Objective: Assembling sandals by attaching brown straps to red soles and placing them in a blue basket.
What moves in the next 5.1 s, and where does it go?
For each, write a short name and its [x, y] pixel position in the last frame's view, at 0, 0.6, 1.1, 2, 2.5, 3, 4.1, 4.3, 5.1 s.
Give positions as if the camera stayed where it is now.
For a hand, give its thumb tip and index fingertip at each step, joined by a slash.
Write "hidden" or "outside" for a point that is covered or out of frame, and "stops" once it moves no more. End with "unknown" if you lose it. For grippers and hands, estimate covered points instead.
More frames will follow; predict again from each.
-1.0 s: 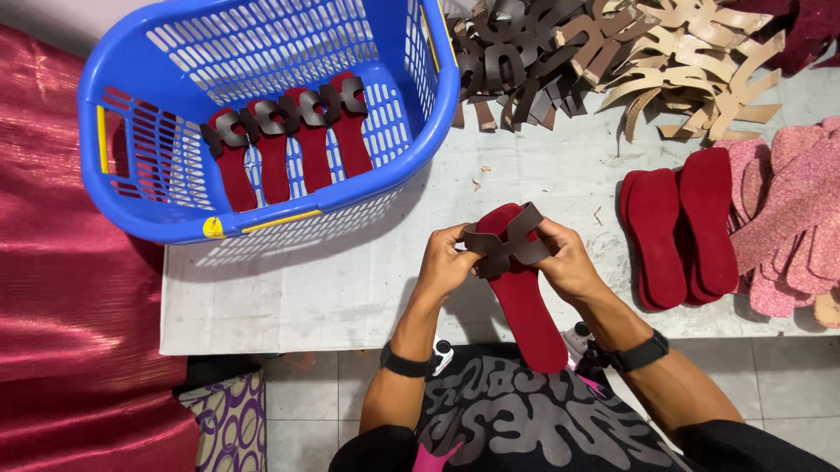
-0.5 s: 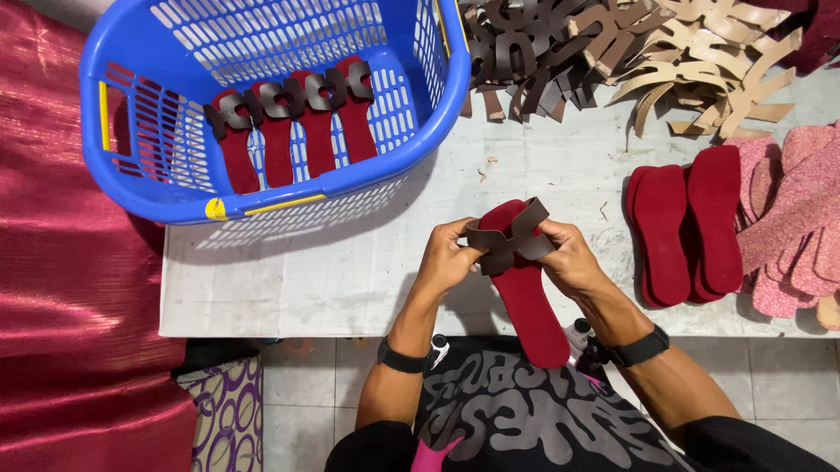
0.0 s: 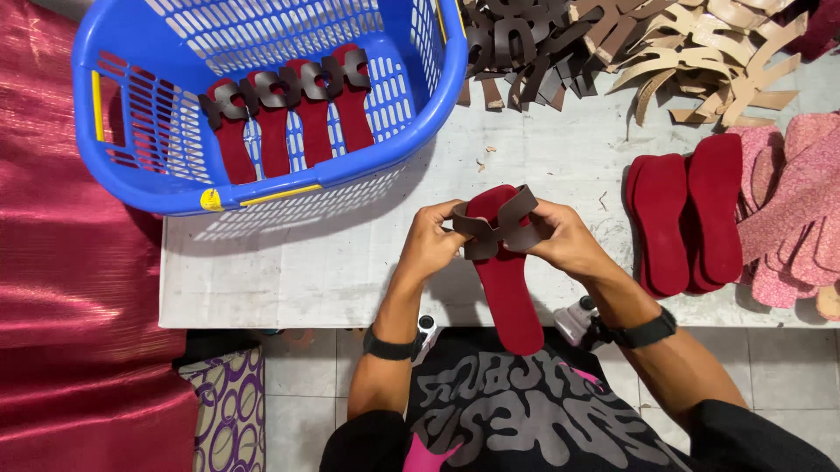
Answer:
red sandal with brown strap: [505, 266] [509, 265] [508, 262] [545, 249] [589, 240] [598, 244] [471, 228] [453, 195] [424, 152]
left hand: [480, 222]/[483, 218] [479, 225]/[486, 214] [482, 223]/[488, 213] [519, 210]/[527, 195] [560, 201]/[565, 187] [568, 202]/[572, 191] [446, 192]/[453, 174] [425, 153]/[429, 130] [400, 94]/[408, 77]
right hand: [510, 243]/[502, 219] [514, 240]/[507, 216] [516, 238]/[509, 213] [557, 226]/[551, 197] [593, 210]/[583, 187] [599, 213]/[587, 194] [480, 204]/[474, 184] [465, 167]/[458, 139] [443, 118]/[436, 86]

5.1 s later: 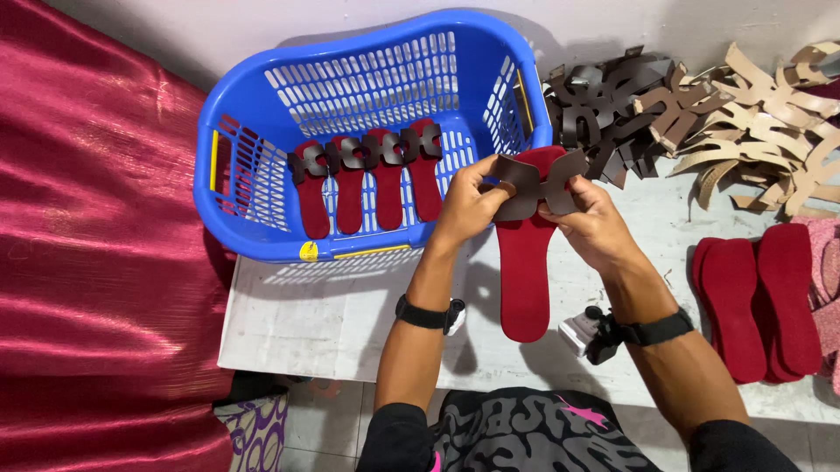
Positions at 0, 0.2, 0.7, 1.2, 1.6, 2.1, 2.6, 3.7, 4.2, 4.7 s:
red sandal with brown strap: [526, 240] [531, 218] [505, 188] [482, 174] [421, 122] [396, 87] [432, 128] [465, 170] [443, 163] [448, 168]
left hand: [512, 187]/[521, 174] [505, 172]/[514, 155] [481, 135]/[492, 115] [454, 131]/[461, 115] [380, 98]/[402, 96] [345, 142]/[353, 122] [349, 171]/[356, 158] [359, 172]/[367, 165] [368, 172]/[375, 165] [367, 172]/[375, 165]
right hand: [546, 211]/[544, 183] [551, 193]/[547, 162] [531, 156]/[523, 119] [513, 139]/[499, 114] [450, 72]/[436, 50] [415, 52]/[411, 48] [451, 90]/[450, 99] [475, 142]/[479, 140] [447, 128]/[449, 114] [450, 136]/[458, 127]

